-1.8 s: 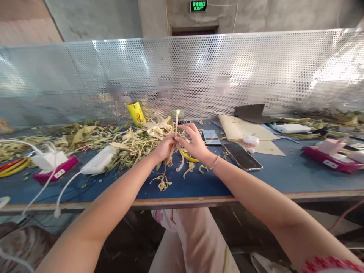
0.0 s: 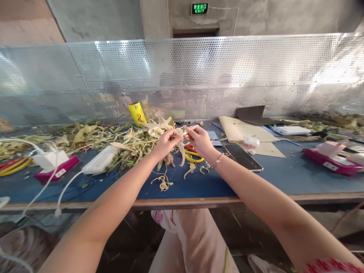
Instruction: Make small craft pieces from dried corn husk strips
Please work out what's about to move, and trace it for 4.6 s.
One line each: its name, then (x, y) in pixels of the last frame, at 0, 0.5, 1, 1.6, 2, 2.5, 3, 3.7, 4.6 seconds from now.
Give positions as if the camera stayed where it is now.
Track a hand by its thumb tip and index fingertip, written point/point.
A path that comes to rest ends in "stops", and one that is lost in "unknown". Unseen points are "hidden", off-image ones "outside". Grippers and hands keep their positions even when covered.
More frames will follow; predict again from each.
pale dried corn husk strip: (181, 140) (179, 138) (180, 142) (185, 139) (186, 135) (184, 132) (183, 128) (185, 130) (185, 131)
left hand: (182, 136)/(178, 139) (177, 131)/(175, 137) (174, 131)/(173, 135) (179, 133)/(174, 137) (183, 139)/(182, 141) (182, 139)/(179, 142) (181, 135)/(177, 139) (178, 133)/(175, 137) (174, 129)/(171, 136)
right hand: (186, 128)/(188, 130) (186, 137)/(180, 138) (186, 141)/(174, 139) (183, 139)/(180, 139) (182, 135)/(184, 137) (181, 132)/(183, 141) (187, 128)/(189, 132) (185, 131)/(186, 131) (185, 132)/(187, 133)

